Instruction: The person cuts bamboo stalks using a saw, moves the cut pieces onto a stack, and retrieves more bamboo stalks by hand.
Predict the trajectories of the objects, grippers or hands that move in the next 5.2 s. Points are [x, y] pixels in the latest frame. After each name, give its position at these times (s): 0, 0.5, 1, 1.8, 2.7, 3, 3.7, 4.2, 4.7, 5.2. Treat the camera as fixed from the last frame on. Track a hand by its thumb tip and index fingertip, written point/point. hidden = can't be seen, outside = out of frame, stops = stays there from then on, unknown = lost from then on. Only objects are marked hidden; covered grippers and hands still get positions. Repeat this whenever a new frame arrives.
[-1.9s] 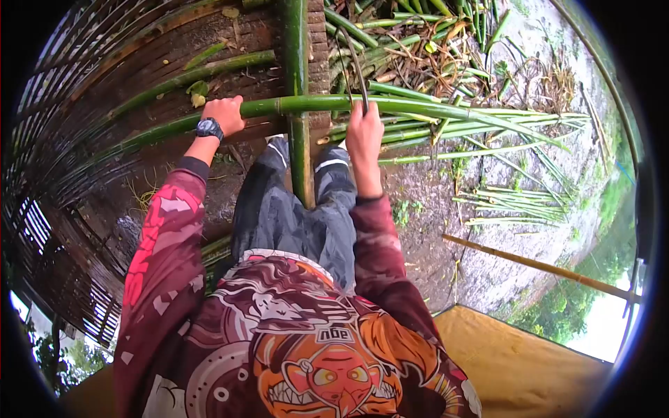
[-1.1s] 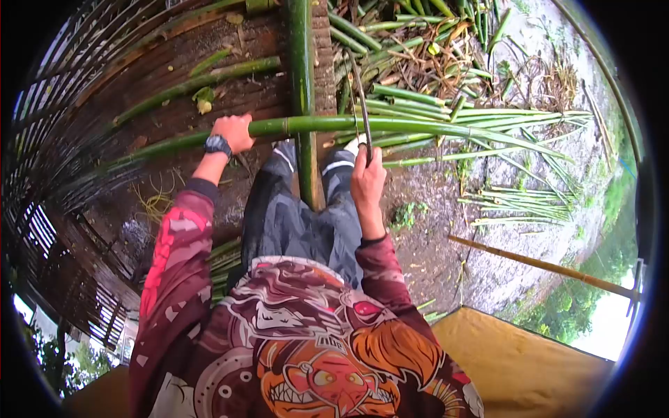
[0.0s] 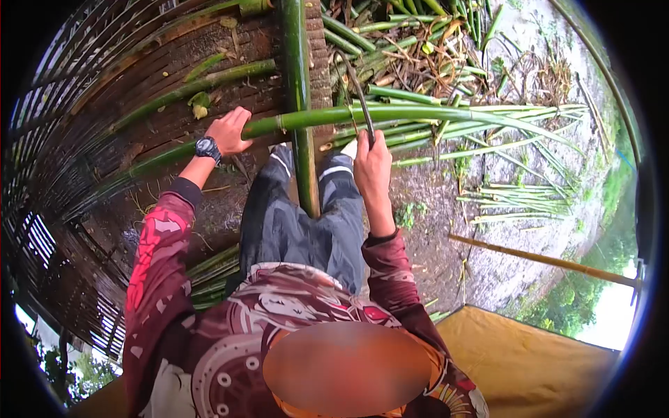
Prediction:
metal bow saw: [361, 99] [357, 89] [364, 119] [374, 146] [362, 102] [358, 93] [372, 132] [360, 94] [357, 86] [357, 89]
long green bamboo stalk: [261, 126] [260, 122] [260, 121] [261, 116] [258, 110] stops
left hand: [251, 139]/[248, 119] [250, 131]/[242, 120] [249, 130]/[240, 119] [249, 127]/[243, 112] [251, 119]/[243, 105] [252, 120]/[243, 106] [249, 122]/[242, 107] [250, 121]/[244, 104] [250, 124]/[244, 110] [248, 122]/[243, 113]
right hand: [362, 129]/[365, 135] [356, 142]/[357, 146] [370, 165]/[370, 172] [376, 199]/[376, 199] [363, 156]/[365, 160] [363, 142]/[365, 150] [375, 188]/[371, 187] [358, 109]/[359, 121] [357, 126]/[358, 135] [359, 136]/[358, 144]

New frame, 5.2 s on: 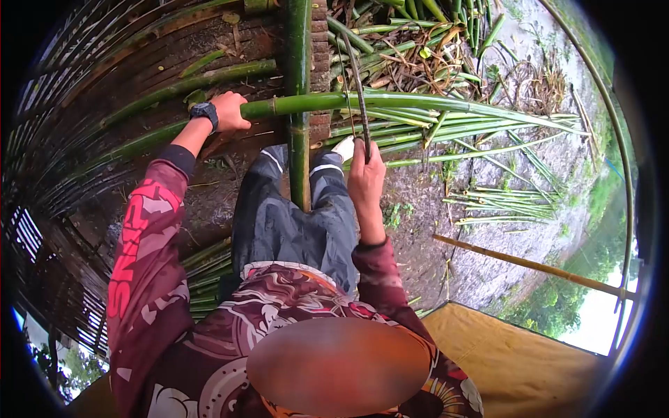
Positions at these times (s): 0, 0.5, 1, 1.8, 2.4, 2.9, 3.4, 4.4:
metal bow saw: [359, 96] [356, 99] [384, 100] [232, 42] stops
long green bamboo stalk: [255, 109] [254, 108] [206, 120] [140, 181] [141, 263] [165, 356] [176, 343] hidden
left hand: [245, 124]/[240, 113] [246, 123]/[242, 109] [244, 119]/[239, 105] [189, 159]/[181, 170] [217, 219]/[222, 215] [177, 349]/[175, 341] [201, 266]/[202, 262] [278, 204]/[277, 197]
right hand: [360, 146]/[357, 154] [356, 131]/[357, 142] [376, 143]/[373, 151] [275, 134]/[278, 104] [363, 177]/[365, 164] [209, 372]/[190, 364] [292, 190]/[287, 179] [367, 172]/[366, 171]

